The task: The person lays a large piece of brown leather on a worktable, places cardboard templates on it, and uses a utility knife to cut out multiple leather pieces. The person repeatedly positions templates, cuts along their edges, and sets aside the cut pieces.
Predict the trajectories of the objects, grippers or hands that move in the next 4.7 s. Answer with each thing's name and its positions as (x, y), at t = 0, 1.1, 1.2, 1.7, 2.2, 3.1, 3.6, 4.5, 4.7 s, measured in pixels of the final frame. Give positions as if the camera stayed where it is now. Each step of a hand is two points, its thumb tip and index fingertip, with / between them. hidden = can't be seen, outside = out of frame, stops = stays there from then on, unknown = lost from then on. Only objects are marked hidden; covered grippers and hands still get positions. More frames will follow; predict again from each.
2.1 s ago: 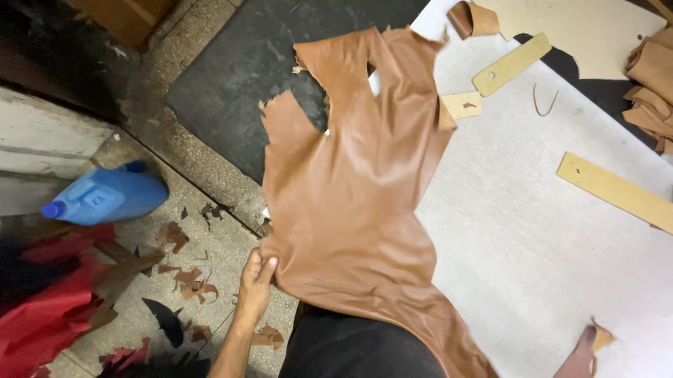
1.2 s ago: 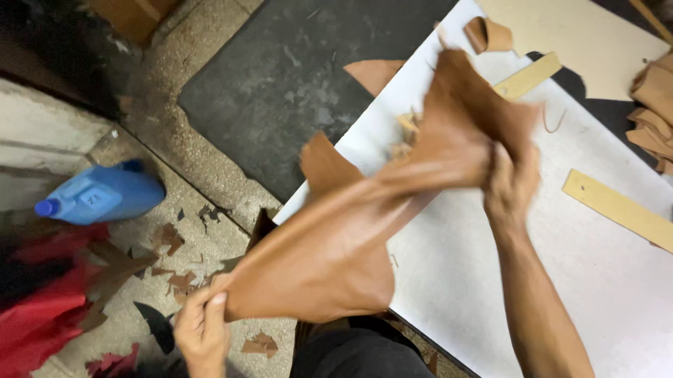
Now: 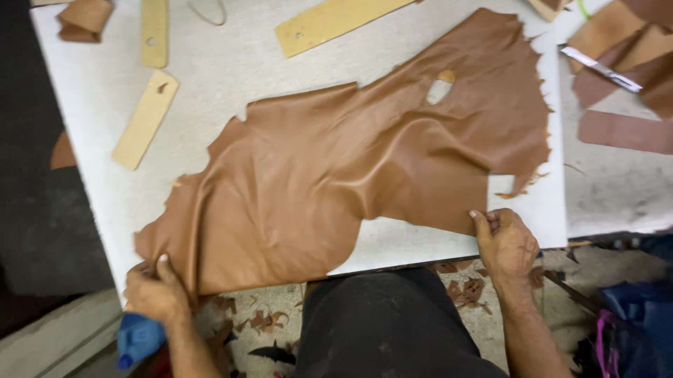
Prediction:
large brown leather hide: (352, 163) (345, 183) (331, 185) (322, 183) (328, 172) (321, 185) (313, 190) (370, 180) (358, 188)
left hand: (164, 253)/(147, 261) (188, 267)/(170, 263) (273, 288)/(258, 274) (308, 284)/(312, 276) (318, 283)/(317, 280) (324, 275)/(317, 273) (392, 218)/(380, 176) (252, 210)/(228, 182) (212, 180)/(196, 162)
right hand: (482, 215)/(496, 220) (496, 222)/(514, 217) (473, 215)/(489, 205) (344, 228)/(340, 199) (347, 229)/(350, 201) (473, 105)/(486, 104) (482, 115)/(492, 96) (315, 228)/(315, 182) (323, 156)/(330, 113)

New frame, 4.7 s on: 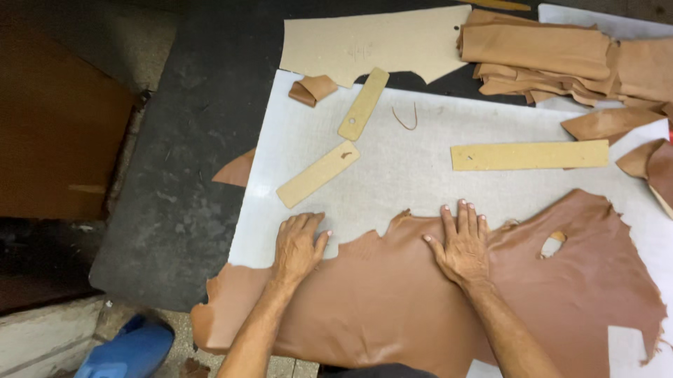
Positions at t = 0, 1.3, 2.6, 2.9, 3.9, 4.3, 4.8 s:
large brown leather hide: (431, 283) (441, 248) stops
large beige cardboard yoke template: (373, 44) (307, 71) (441, 282) (424, 278) (424, 275) (395, 293) (395, 293)
silver utility knife: outside outside outside outside outside outside (619, 253)
left hand: (329, 229)/(322, 209) (262, 146)/(264, 132) (319, 287)/(316, 259) (311, 292)/(308, 266) (323, 298)/(315, 267) (348, 305)/(340, 275) (492, 334)/(471, 276)
right hand: (423, 243)/(441, 211) (424, 257)/(422, 244) (539, 330)/(559, 315) (522, 346)/(531, 335) (520, 347)/(530, 336) (616, 315)/(627, 302) (603, 268)/(603, 255)

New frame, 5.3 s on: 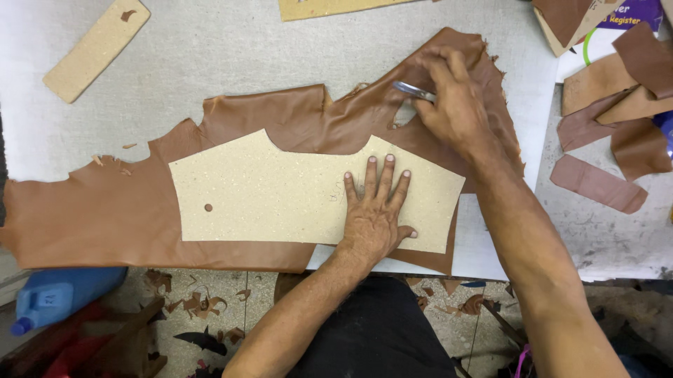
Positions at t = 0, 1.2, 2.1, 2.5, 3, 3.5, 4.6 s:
silver utility knife: (417, 92) (398, 145) (473, 218) (466, 279) (360, 281) (227, 260) hidden
left hand: (418, 234)/(405, 170) (423, 242)/(410, 183) (439, 249)/(458, 200) (442, 247)/(455, 195) (309, 217)/(326, 193) (259, 212)/(278, 180) (219, 224)/(254, 185)
right hand: (413, 99)/(418, 61) (408, 162)/(396, 141) (468, 226)/(475, 208) (475, 302)/(469, 277) (378, 291)/(370, 274) (265, 270)/(244, 250) (478, 318)/(462, 305)

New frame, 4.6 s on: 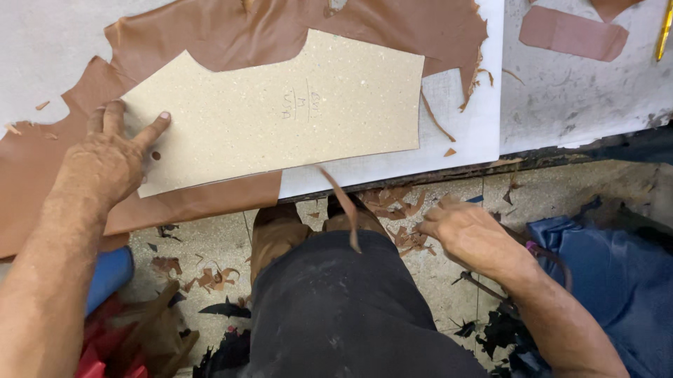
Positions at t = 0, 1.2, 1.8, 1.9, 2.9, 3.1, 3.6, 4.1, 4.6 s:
silver utility knife: hidden (183, 176) (240, 184) (268, 112) (252, 47) (267, 46) (272, 80) (347, 59) (382, 4)
left hand: (139, 167)/(168, 120) (189, 113)/(246, 106) (195, 120)/(238, 101) (208, 140)/(233, 104) (260, 144)/(213, 99) (267, 142)/(227, 87) (269, 143)/(236, 78) (272, 139)/(239, 81) (274, 129)/(240, 75)
right hand: (436, 220)/(419, 210) (185, 188)/(182, 170) (249, 202)/(237, 181) (270, 138)/(257, 118) (272, 49)/(244, 44) (293, 42)/(273, 38) (292, 95)/(277, 80) (370, 63)/(346, 55) outside/(373, 0)

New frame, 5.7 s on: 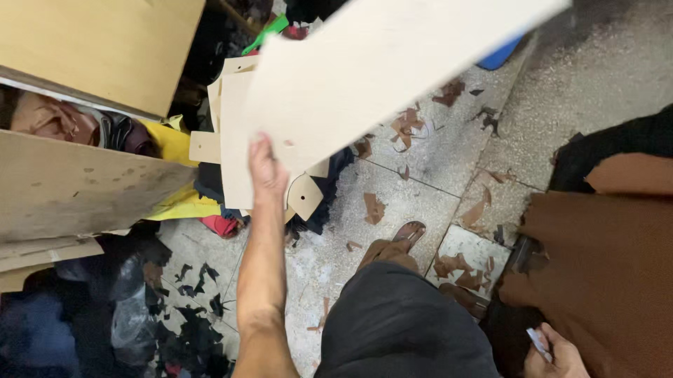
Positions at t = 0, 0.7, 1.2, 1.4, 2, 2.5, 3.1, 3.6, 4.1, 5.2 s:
silver utility knife: (539, 344) (455, 305) outside outside outside outside outside outside outside outside
yoke-shaped brown leather panel: hidden outside outside outside outside outside outside (593, 347) (597, 372) (558, 353)
left hand: (263, 134)/(266, 123) (376, 141)/(389, 132) outside outside outside outside outside outside outside outside
right hand: (525, 323)/(535, 319) (456, 322)/(473, 317) outside outside outside outside outside outside outside outside

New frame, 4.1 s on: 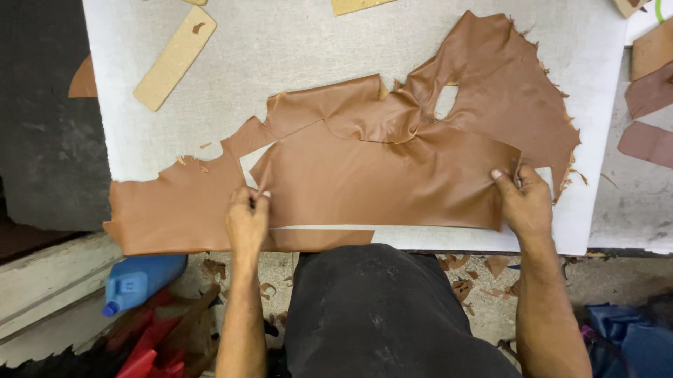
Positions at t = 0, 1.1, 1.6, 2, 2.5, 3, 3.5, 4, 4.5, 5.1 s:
large brown leather hide: (363, 116) (363, 116) (363, 116) (363, 116) (363, 116) (312, 138) (330, 143) (330, 143) (330, 143) (331, 137)
silver utility knife: (518, 171) (411, 161) (403, 160) (409, 155) (409, 136) (329, 141) (330, 174) (341, 174) (342, 177) (337, 116)
yoke-shaped brown leather panel: (384, 181) (382, 215) (382, 215) (382, 215) (382, 215) (362, 208) (362, 212) (358, 213) (360, 214) (369, 209)
left hand: (263, 194)/(256, 199) (388, 198)/(378, 138) (388, 201)/(380, 136) (389, 201)/(381, 137) (379, 189)/(374, 149) (309, 165)/(297, 170) (311, 168)/(295, 174) (308, 168)/(295, 175) (311, 168)/(298, 177) (315, 176)/(302, 178)
right hand: (494, 172)/(501, 176) (436, 163)/(417, 153) (431, 165)/(409, 154) (430, 160)/(413, 150) (434, 137)/(419, 125) (342, 152)/(337, 139) (336, 185)/(330, 170) (347, 180)/(334, 170) (361, 190)/(346, 177) (348, 128)/(348, 119)

